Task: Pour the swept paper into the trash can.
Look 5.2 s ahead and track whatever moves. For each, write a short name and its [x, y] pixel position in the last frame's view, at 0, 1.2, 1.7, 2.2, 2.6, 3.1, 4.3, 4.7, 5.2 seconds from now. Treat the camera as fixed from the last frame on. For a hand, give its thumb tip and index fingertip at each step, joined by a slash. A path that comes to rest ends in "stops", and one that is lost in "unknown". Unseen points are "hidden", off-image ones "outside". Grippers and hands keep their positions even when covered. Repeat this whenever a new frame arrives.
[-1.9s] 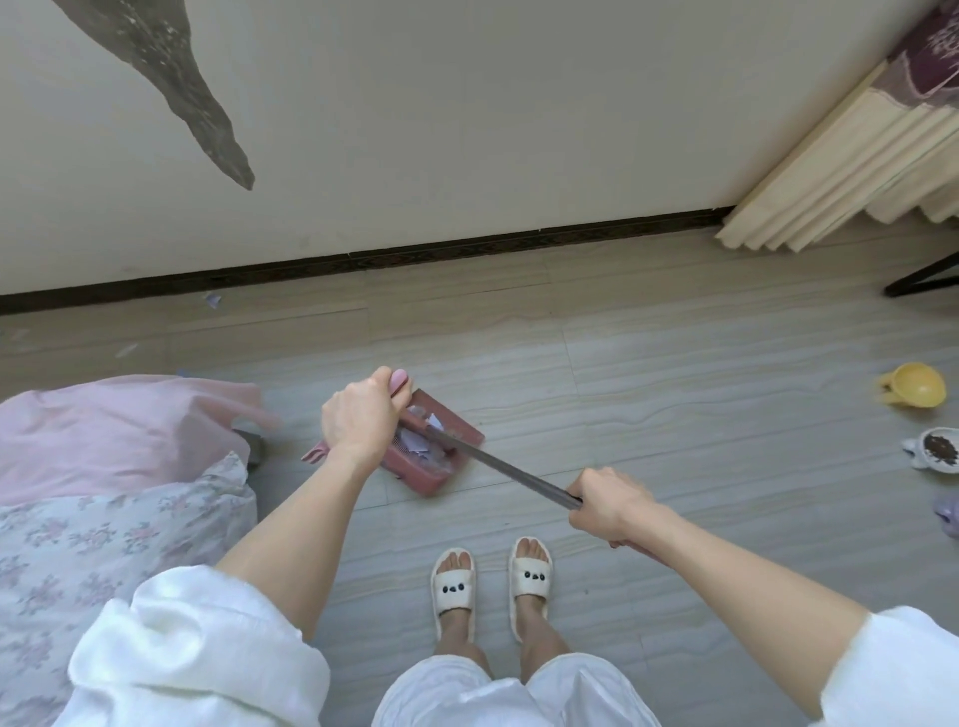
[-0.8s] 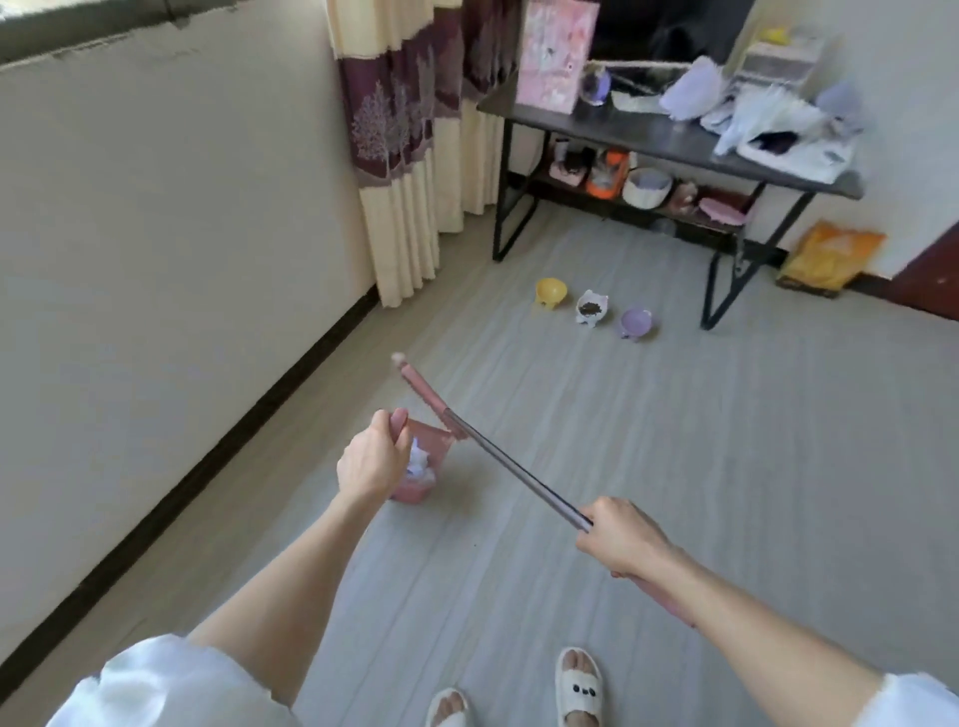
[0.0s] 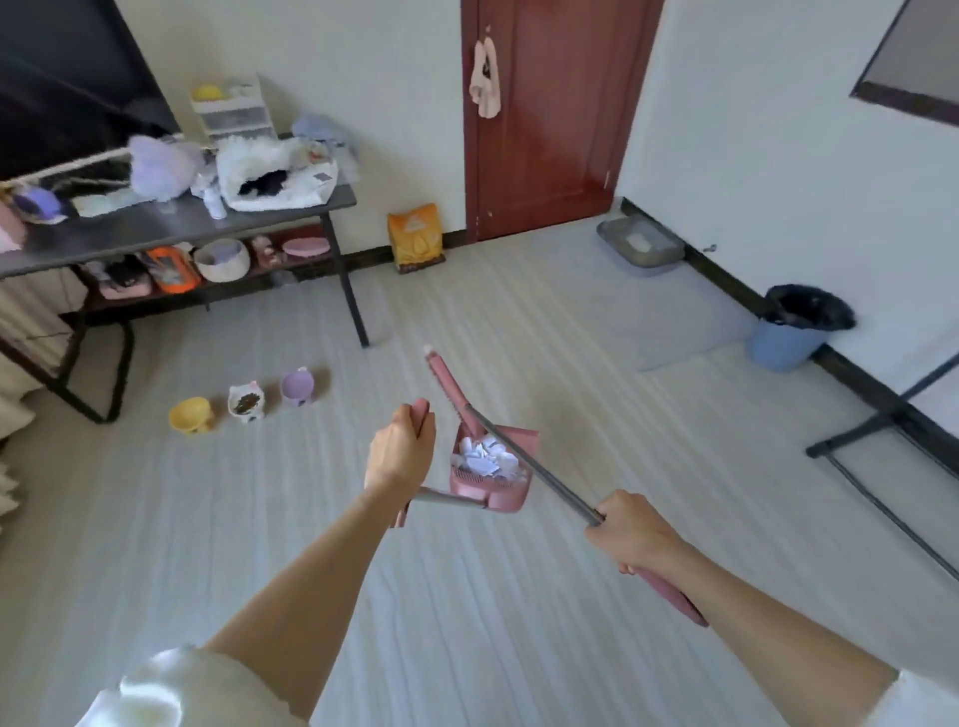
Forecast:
pink long-handled dustpan: [491, 471] [773, 251] [838, 187] [861, 157] [878, 179] [885, 191] [896, 195] stops
pink broom with metal handle: [533, 465] [860, 283] [876, 269] [889, 247] [895, 259] [904, 276] [912, 276] [917, 271] [921, 268]
pile of white paper scraps: [489, 459] [774, 246] [838, 185] [868, 154] [879, 192] [880, 205] hidden hidden hidden
left hand: [425, 410]/[417, 435] [784, 198]/[773, 206] [860, 159]/[846, 167] [870, 190]/[869, 193] [854, 230]/[847, 230] [840, 246]/[840, 248] [822, 250]/[820, 252] [806, 253]/[803, 253] [821, 244]/[818, 247]
right hand: [599, 530]/[605, 537] [881, 318]/[884, 323] [898, 291]/[900, 291] [898, 263]/[897, 263] [904, 277]/[901, 279] [915, 296]/[912, 298] [918, 296]/[916, 299] [922, 292]/[916, 297] [925, 291]/[920, 294]

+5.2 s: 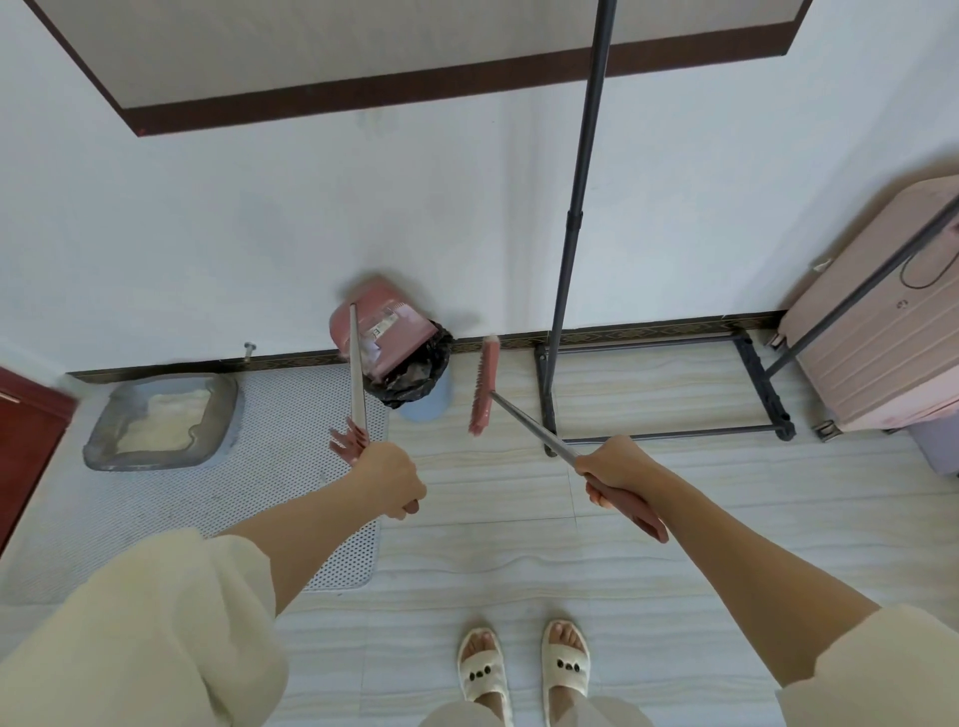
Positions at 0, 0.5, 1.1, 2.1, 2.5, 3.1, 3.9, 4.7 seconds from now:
pink long-handled dustpan: [379, 327] [386, 337] [378, 336] [381, 344] [371, 319] [360, 325] [336, 323] [332, 333]
pink broom with metal handle: [536, 427] [528, 440] [532, 435] [533, 457] [532, 432] [485, 412] [462, 384] [476, 385]
left hand: [404, 492]/[399, 483] [409, 524]/[394, 509] [418, 502]/[414, 491] [420, 513]/[418, 496] [416, 483]/[413, 463] [415, 462]/[404, 442] [390, 460]/[382, 442] [387, 442]/[378, 422]
right hand: [584, 472]/[585, 480] [572, 482]/[575, 490] [576, 477]/[577, 484] [580, 500]/[581, 508] [582, 489]/[585, 499] [563, 453]/[560, 450] [537, 419]/[529, 413] [556, 417]/[545, 412]

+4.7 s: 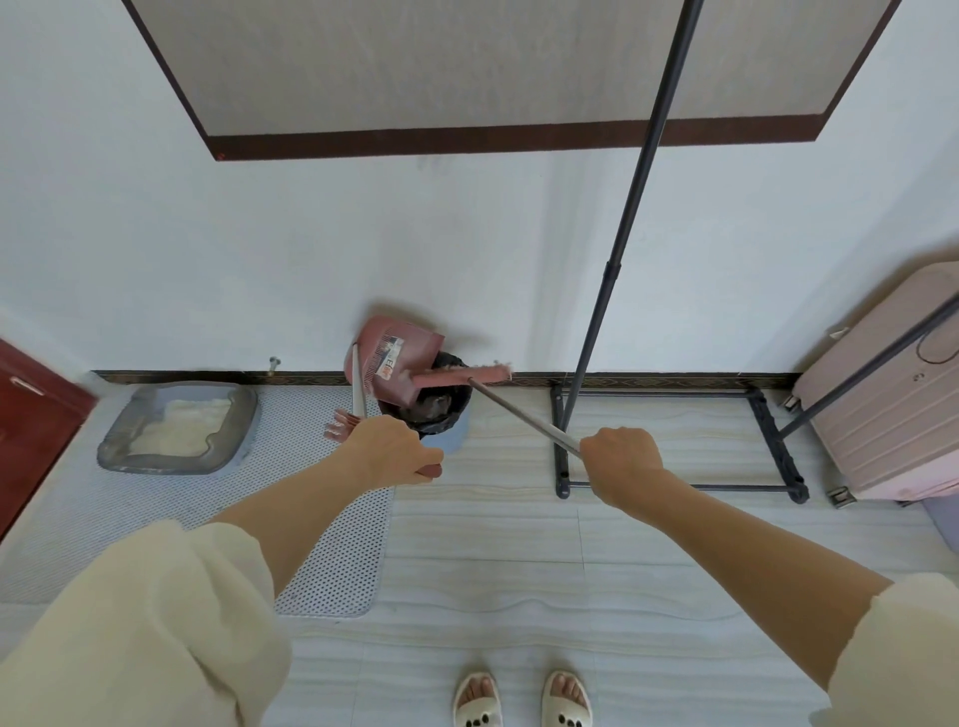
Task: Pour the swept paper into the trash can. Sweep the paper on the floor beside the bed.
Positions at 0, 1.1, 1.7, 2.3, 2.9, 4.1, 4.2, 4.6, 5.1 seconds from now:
pink long-handled dustpan: [393, 355] [414, 351] [404, 370] [353, 355] [349, 421] outside outside outside hidden
pink broom with metal handle: [524, 417] [534, 411] [509, 421] [521, 396] [470, 415] outside outside outside hidden
left hand: [435, 464]/[425, 444] [447, 449]/[433, 429] [441, 440]/[423, 423] [410, 414]/[390, 400] [343, 361]/[325, 369] [311, 680]/[297, 686] outside outside unknown
right hand: [602, 454]/[589, 448] [621, 447]/[609, 440] [597, 454]/[582, 453] [606, 437]/[591, 428] [537, 471]/[539, 483] outside outside outside unknown

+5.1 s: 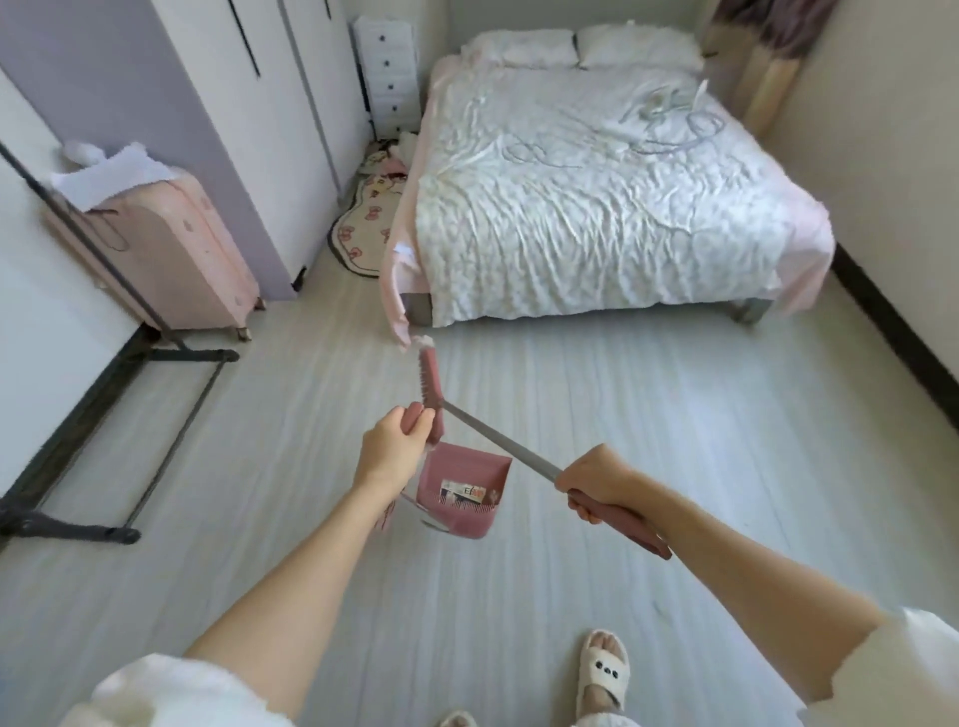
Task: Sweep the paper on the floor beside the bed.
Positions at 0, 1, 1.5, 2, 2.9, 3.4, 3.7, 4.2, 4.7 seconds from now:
pink long-handled dustpan: [460, 490] [914, 363] outside outside [902, 89] [849, 68] [823, 55] [791, 64] [792, 62]
pink broom with metal handle: [506, 444] outside outside outside [940, 72] [871, 65] [833, 59] [801, 72] [811, 97]
left hand: [427, 409]/[417, 438] [908, 290]/[891, 303] outside outside [898, 56]/[891, 68] [836, 47]/[832, 61] [811, 42]/[811, 50] [783, 51]/[780, 60] [785, 49]/[778, 61]
right hand: [567, 488]/[564, 494] outside outside outside [958, 82]/outside [883, 74]/[887, 70] [842, 66]/[846, 63] [808, 77]/[807, 78] [830, 97]/[825, 106]

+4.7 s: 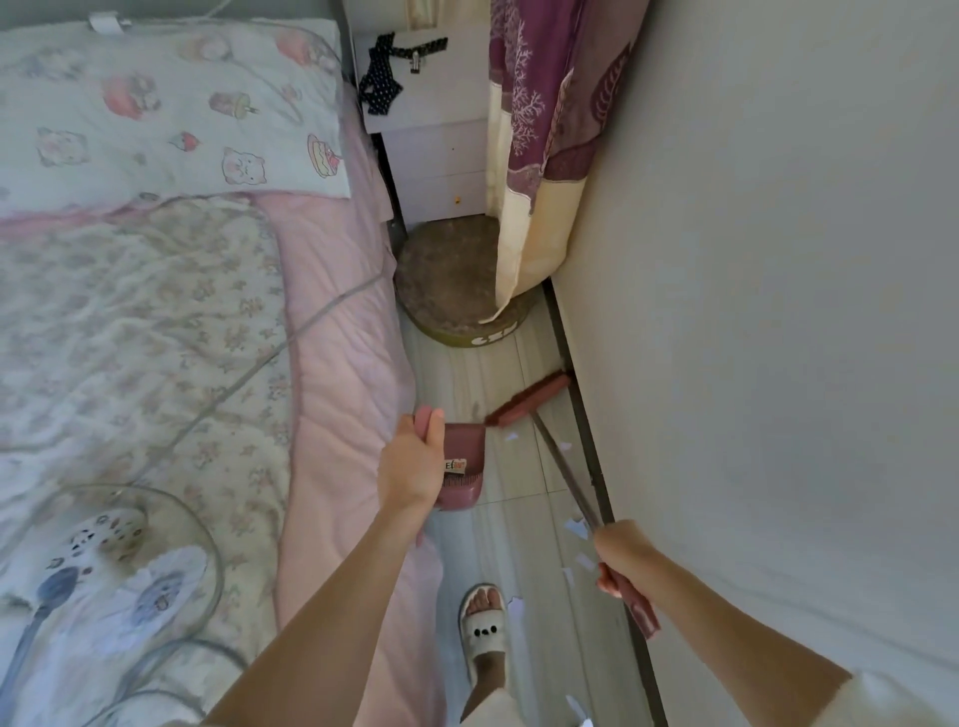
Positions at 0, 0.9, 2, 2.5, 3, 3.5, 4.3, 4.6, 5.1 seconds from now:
pink long-handled dustpan: [460, 466] [494, 522] [509, 646] [430, 413] [456, 424] [520, 509] [486, 539] [512, 614] outside
pink broom with metal handle: [566, 474] [579, 509] [624, 618] [528, 479] [535, 565] [615, 605] [602, 531] [643, 629] outside
scattered white paper scraps: [578, 531] [578, 531] [578, 531] [578, 531] [578, 531] [578, 531] [578, 531] [578, 531] [535, 664]
left hand: [432, 408]/[425, 431] [485, 487]/[471, 503] [470, 633]/[462, 636] [398, 404]/[405, 430] [424, 408]/[429, 434] [484, 490]/[485, 526] [461, 530]/[460, 562] [494, 620]/[490, 650] outside
right hand: [604, 544]/[599, 534] [619, 587]/[611, 561] [673, 692]/[659, 687] [560, 531]/[556, 536] [601, 636]/[595, 635] [676, 694]/[675, 705] [656, 630]/[651, 588] outside/[691, 690] outside

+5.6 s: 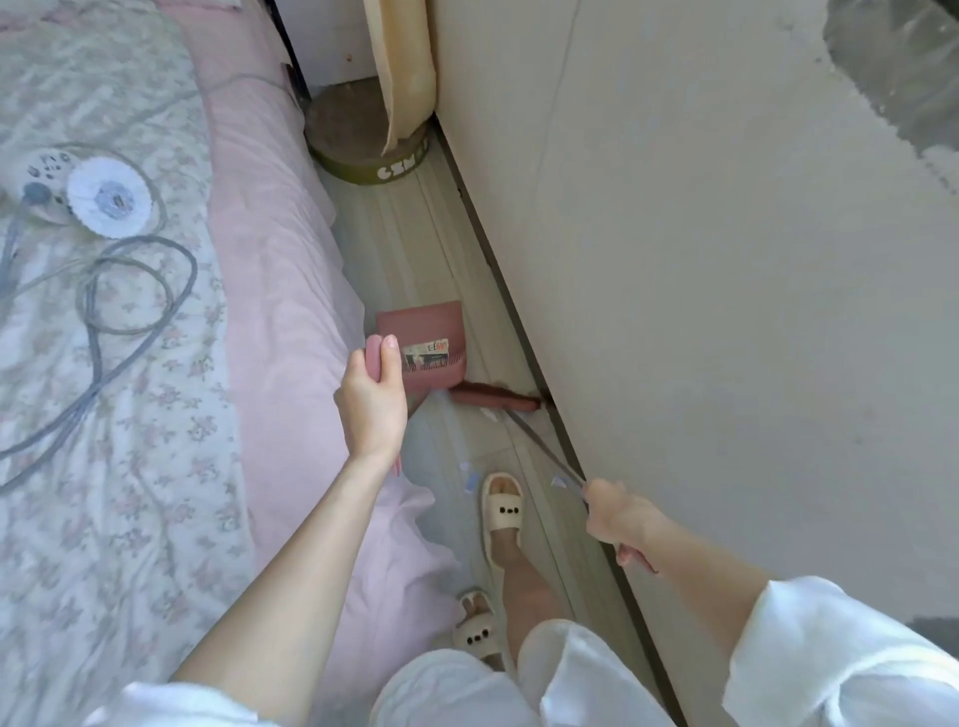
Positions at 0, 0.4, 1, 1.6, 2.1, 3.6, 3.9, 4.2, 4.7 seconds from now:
pink long-handled dustpan: [424, 346] [405, 361] [380, 256] [413, 367] [440, 401] outside outside outside outside
pink broom with metal handle: [544, 447] [534, 452] [462, 360] [536, 498] [565, 476] outside outside outside outside
scattered white paper scraps: [485, 420] [495, 479] [485, 435] [499, 490] [500, 515] outside outside outside hidden
left hand: [384, 337]/[383, 360] [365, 353]/[373, 377] [344, 256]/[357, 294] [376, 340]/[387, 381] [400, 393]/[404, 434] outside outside outside outside
right hand: [611, 513]/[594, 487] [587, 508]/[578, 513] [506, 398]/[505, 409] [610, 552]/[595, 534] [628, 535]/[616, 517] outside outside outside outside

